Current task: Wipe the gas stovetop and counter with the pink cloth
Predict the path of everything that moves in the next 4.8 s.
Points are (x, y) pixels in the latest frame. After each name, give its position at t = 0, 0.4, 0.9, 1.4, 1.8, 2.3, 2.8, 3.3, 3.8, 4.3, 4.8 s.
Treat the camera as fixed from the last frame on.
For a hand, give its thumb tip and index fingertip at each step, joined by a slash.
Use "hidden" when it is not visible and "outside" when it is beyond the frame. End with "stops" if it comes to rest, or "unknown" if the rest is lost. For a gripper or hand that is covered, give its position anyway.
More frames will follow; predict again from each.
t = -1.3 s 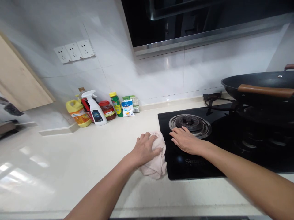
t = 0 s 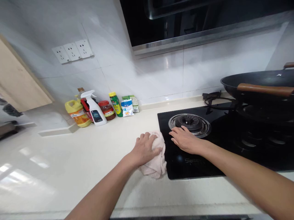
pink cloth: (154, 157) (154, 157) (137, 141) (146, 143) (155, 153) (156, 152) (163, 159) (166, 155) (169, 143) (179, 185) (173, 154)
left hand: (160, 149)/(157, 139) (160, 149)/(157, 139) (138, 133)/(133, 129) (147, 136)/(142, 131) (159, 146)/(157, 138) (156, 140)/(158, 135) (160, 139)/(159, 133) (161, 139)/(161, 134) (160, 140)/(160, 134) (159, 144)/(159, 141) (156, 144)/(157, 142)
right hand: (173, 138)/(171, 138) (173, 139)/(171, 138) (173, 139)/(171, 138) (173, 138)/(171, 138) (173, 139)/(170, 137) (172, 138)/(170, 137) (166, 140)/(162, 134) (167, 144)/(169, 142) (176, 140)/(166, 131) (183, 191)/(171, 173) (168, 145)/(169, 141)

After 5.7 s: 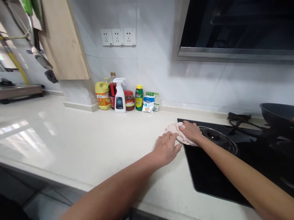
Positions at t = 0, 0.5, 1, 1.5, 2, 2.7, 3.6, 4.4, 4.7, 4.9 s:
pink cloth: (181, 133) (180, 141) (182, 165) (189, 166) (187, 180) (196, 199) (199, 190) (190, 171) (198, 183) (204, 198)
left hand: (180, 145)/(178, 136) (168, 136)/(164, 134) (171, 137)/(168, 139) (178, 143)/(174, 144) (176, 144)/(174, 145) (177, 145)/(175, 146) (177, 145)/(176, 146) (177, 145)/(175, 146) (178, 147)/(176, 146) (178, 148)/(175, 145)
right hand: (180, 127)/(183, 124) (175, 138)/(176, 131) (180, 159)/(179, 151) (186, 161)/(186, 154) (183, 170)/(181, 161) (192, 196)/(186, 177) (196, 183)/(191, 169) (186, 159)/(182, 153) (193, 174)/(186, 164) (200, 189)/(188, 175)

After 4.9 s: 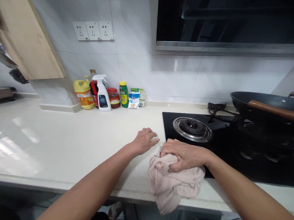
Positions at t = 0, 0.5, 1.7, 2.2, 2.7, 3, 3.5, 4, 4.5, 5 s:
pink cloth: (174, 178) (172, 173) (172, 170) (172, 171) (171, 169) (166, 151) (162, 126) (167, 134) (201, 157) (210, 148)
left hand: (158, 140)/(157, 138) (158, 140)/(157, 138) (158, 144)/(157, 138) (158, 144)/(157, 139) (157, 144)/(157, 138) (153, 137)/(156, 135) (157, 140)/(157, 133) (159, 138)/(156, 128) (161, 142)/(158, 136) (161, 143)/(158, 137)
right hand: (171, 172)/(163, 162) (167, 163)/(162, 155) (167, 161)/(164, 154) (167, 161)/(164, 154) (165, 157)/(163, 152) (163, 140)/(163, 138) (163, 119)/(163, 119) (161, 131)/(163, 123) (197, 150)/(194, 145) (208, 143)/(205, 137)

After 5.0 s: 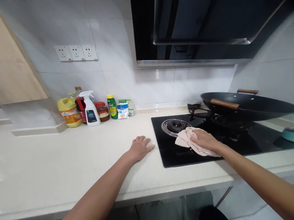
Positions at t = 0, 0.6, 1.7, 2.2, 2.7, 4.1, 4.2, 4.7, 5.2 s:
pink cloth: (194, 141) (189, 143) (198, 132) (191, 127) (186, 122) (204, 139) (204, 144) (181, 157) (183, 149)
left hand: (154, 145)/(150, 141) (154, 146)/(150, 141) (155, 148)/(151, 142) (155, 149)/(151, 143) (156, 149)/(151, 142) (155, 144)/(151, 140) (158, 142)/(154, 139) (178, 159)/(173, 141) (199, 159)/(188, 140)
right hand: (191, 138)/(189, 133) (190, 136)/(188, 136) (193, 126)/(197, 125) unknown

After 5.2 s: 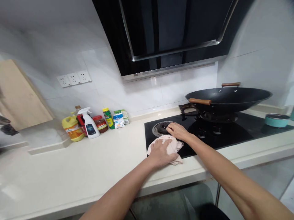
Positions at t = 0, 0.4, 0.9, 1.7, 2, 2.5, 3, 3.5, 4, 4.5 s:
pink cloth: (166, 149) (168, 141) (149, 148) (151, 168) (156, 167) (159, 164) (160, 163) (158, 166) (133, 172) (128, 180)
left hand: (178, 156)/(171, 140) (181, 143)/(173, 135) (152, 150)/(147, 142) (156, 176)/(152, 162) (165, 174)/(159, 159) (165, 174)/(161, 158) (165, 172)/(161, 158) (164, 172)/(162, 158) (130, 179)/(132, 168) (130, 183)/(129, 172)
right hand: (167, 129)/(168, 133) (174, 126)/(172, 131) (173, 128)/(172, 133) (172, 130)/(173, 134) (172, 131)/(174, 136) (172, 133)/(173, 136) (173, 136)/(173, 137) stops

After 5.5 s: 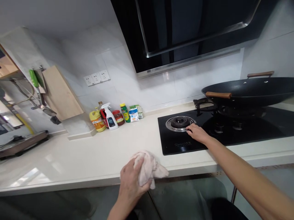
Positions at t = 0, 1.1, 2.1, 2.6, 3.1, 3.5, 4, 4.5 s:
pink cloth: (147, 169) (136, 173) (166, 168) (134, 173) (162, 169) (177, 168) (139, 174) (114, 178)
left hand: (145, 179)/(142, 160) (136, 184)/(135, 166) (167, 179)/(165, 167) (133, 180)/(130, 172) (162, 175)/(161, 168) (183, 178)/(181, 167) (145, 181)/(142, 174) (129, 175)/(126, 166)
right hand: (187, 131)/(185, 130) (138, 191)/(132, 172) (172, 184)/(163, 168) (134, 186)/(129, 175) (171, 185)/(161, 172) (188, 181)/(182, 174) (145, 186)/(138, 177) (112, 190)/(110, 180)

